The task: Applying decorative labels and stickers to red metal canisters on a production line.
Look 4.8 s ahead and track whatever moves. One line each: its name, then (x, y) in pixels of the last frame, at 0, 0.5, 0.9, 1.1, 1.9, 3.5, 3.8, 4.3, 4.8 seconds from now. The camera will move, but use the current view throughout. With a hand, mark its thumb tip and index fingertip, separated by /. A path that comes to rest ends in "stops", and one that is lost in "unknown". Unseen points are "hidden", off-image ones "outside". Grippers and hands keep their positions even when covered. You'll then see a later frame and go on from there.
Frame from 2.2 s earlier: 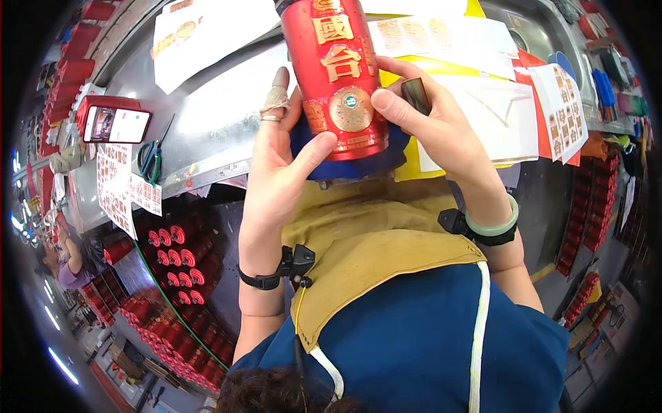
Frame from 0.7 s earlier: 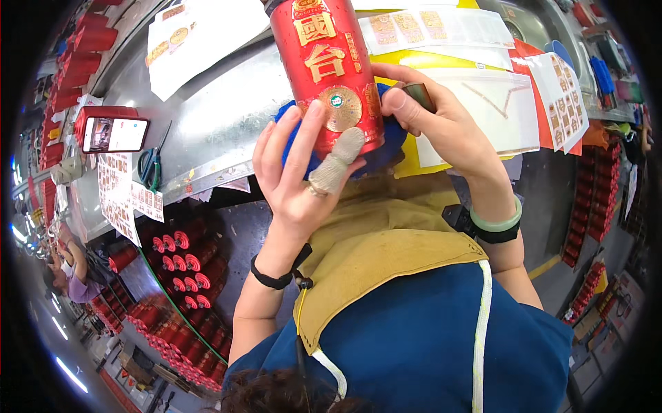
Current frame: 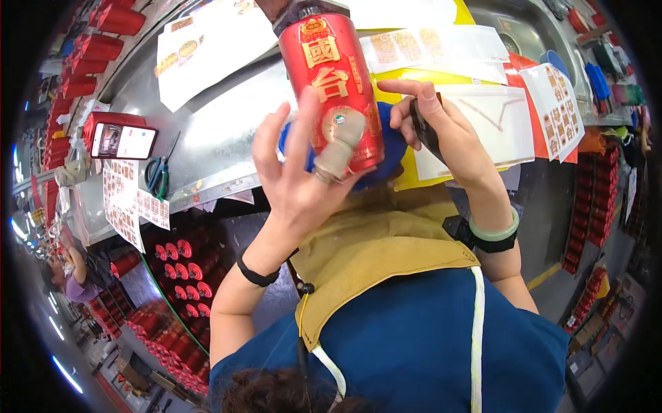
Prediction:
dark green scraper card: (426, 129) (406, 76) (350, 64) (332, 163) hidden (377, 79) (371, 64) (323, 179) (363, 41)
left hand: (364, 162)/(369, 135) (356, 150)/(334, 96) (348, 153)/(301, 97) (348, 158)/(295, 98) (222, 396)/(88, 168) (374, 161)/(364, 117) (360, 153)/(295, 96) (362, 156)/(286, 99) (364, 156)/(316, 97)
right hand: (422, 83)/(379, 90) (406, 67)/(392, 46) (383, 95)/(363, 85) (366, 148)/(349, 141) (369, 159)/(349, 153) (404, 85)/(392, 73) (379, 72)/(374, 54) (357, 164)/(342, 163) (379, 46)/(367, 33)

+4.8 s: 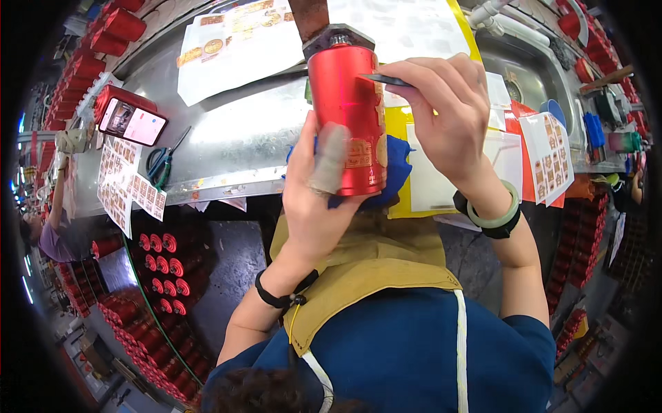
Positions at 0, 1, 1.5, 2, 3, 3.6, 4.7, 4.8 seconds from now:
dark green scraper card: (386, 80) (349, 134) (363, 84) (335, 93) (437, 101) (438, 157) (431, 134) (428, 135)
left hand: (365, 182)/(334, 122) (363, 184)/(304, 135) (358, 186)/(302, 136) (348, 182)/(296, 124) (332, 185)/(333, 175) (367, 178)/(345, 159) (346, 178)/(356, 171) (352, 179)/(362, 174)
right hand: (398, 86)/(391, 73) (375, 153)/(362, 142) (379, 111)/(370, 104) (352, 102)/(343, 94) (440, 101)/(448, 87) (447, 141)/(448, 121) (440, 132)/(449, 100) (436, 132)/(447, 99)

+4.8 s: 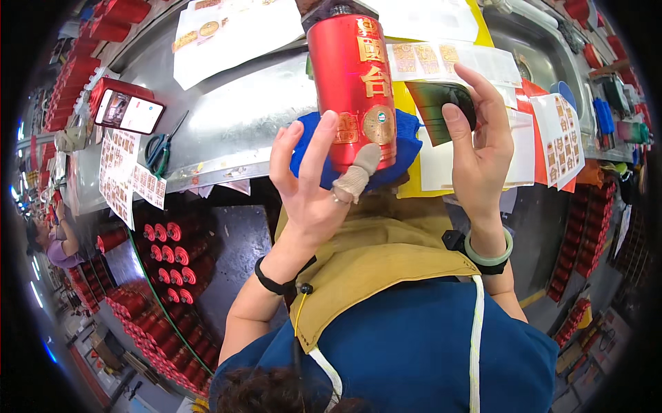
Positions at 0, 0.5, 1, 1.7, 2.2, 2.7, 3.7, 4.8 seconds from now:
dark green scraper card: (439, 108) (357, 119) (356, 108) (386, 61) (342, 200) (348, 153) (360, 57) (354, 234)
left hand: (358, 157)/(368, 151) (367, 155)/(325, 97) (355, 159)/(310, 102) (353, 163)/(311, 104) (346, 161)/(305, 94) (358, 162)/(315, 108) (362, 159)/(313, 104) (347, 160)/(305, 105)
right hand: (447, 106)/(458, 70) (405, 128)/(386, 114) (388, 115)/(375, 103) (394, 93)/(382, 84) (381, 170)/(361, 165) (353, 130)/(335, 122) (392, 87)/(372, 75) (385, 202)/(379, 198)

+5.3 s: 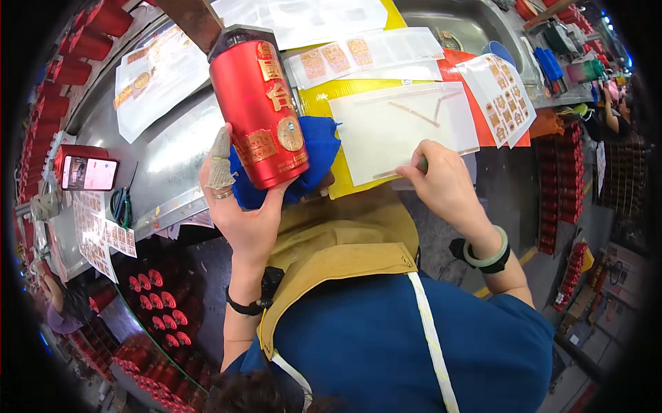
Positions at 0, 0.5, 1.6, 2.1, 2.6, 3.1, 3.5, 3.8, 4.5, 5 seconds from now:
dark green scraper card: (422, 164) (421, 163) (343, 163) (344, 160) (343, 159) (353, 156) (359, 153) (362, 150) (351, 164) (371, 154)
thin gold decal strip: (391, 173) (396, 172) (288, 178) (288, 177) (293, 176) (294, 175) (293, 175) (294, 175) (283, 184) (294, 178)
left hand: (285, 171)/(230, 131) (285, 173)/(226, 137) (280, 183)/(234, 131) (281, 179)/(232, 132) (280, 189)/(278, 171) (280, 177)/(263, 168) (273, 179)/(253, 174) (279, 178)/(253, 169) (278, 183)/(237, 168) (274, 180)/(243, 169)
right hand: (404, 166)/(422, 165) (410, 168)/(412, 160) (312, 166)/(316, 163) (307, 166)/(318, 163) (306, 166)/(317, 163) (314, 164)/(325, 163) (321, 160)/(331, 160) (321, 159)/(333, 158) (300, 177)/(313, 175) (328, 164)/(337, 163)

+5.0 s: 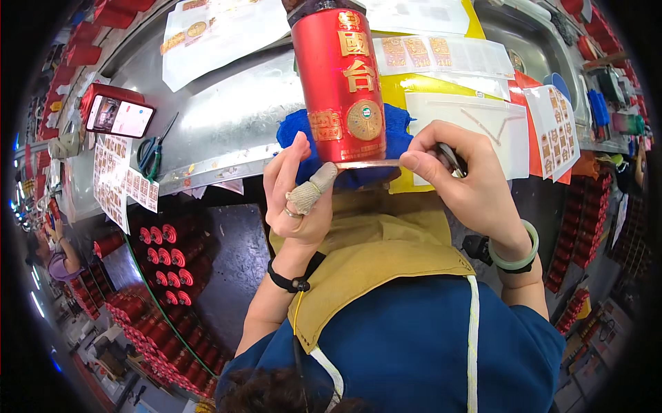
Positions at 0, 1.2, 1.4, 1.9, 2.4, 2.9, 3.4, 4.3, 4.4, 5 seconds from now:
dark green scraper card: (450, 160) (440, 152) (435, 152) (434, 154) (438, 156) (435, 155) (438, 151) (422, 152) stops
left hand: (336, 161)/(309, 142) (345, 162)/(346, 151) (335, 159)/(327, 150) (346, 157)/(342, 152) (343, 162)/(335, 151) (339, 161)/(315, 143) (334, 160)/(309, 139) (339, 158)/(322, 142) (336, 159)/(313, 140) (337, 158)/(325, 154)
right hand: (406, 159)/(413, 160) (401, 152)/(408, 155) (396, 153)/(403, 154) (394, 154)/(401, 157) (396, 158)/(403, 158) (395, 155)/(400, 157) (397, 152)/(402, 153) (384, 153)/(392, 156) (384, 153)/(390, 156) (378, 157)/(386, 154)

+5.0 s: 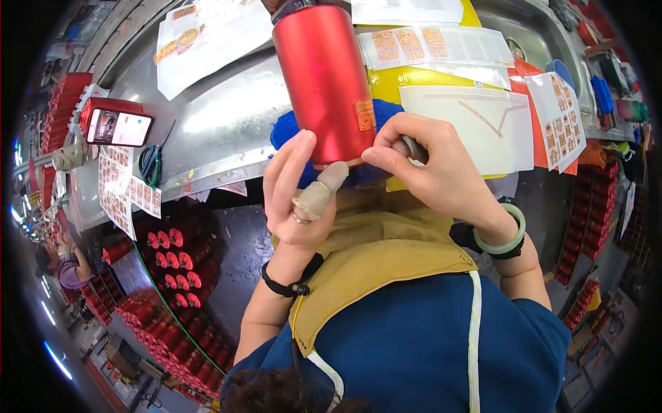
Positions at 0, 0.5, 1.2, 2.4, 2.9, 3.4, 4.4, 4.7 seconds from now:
dark green scraper card: (414, 149) (429, 145) (407, 151) (439, 146) (408, 147) (403, 147) (406, 167) (403, 166)
left hand: (329, 158)/(314, 156) (333, 156)/(324, 151) (334, 158)/(324, 142) (342, 164)/(329, 150) (335, 159)/(311, 137) (339, 159)/(312, 138) stops
right hand: (370, 156)/(380, 151) (417, 126)/(409, 117) (375, 154)/(386, 143) (437, 115)/(430, 113) (372, 158)/(379, 135) (365, 155)/(378, 146) (392, 150)/(391, 135) (387, 160)/(394, 149)

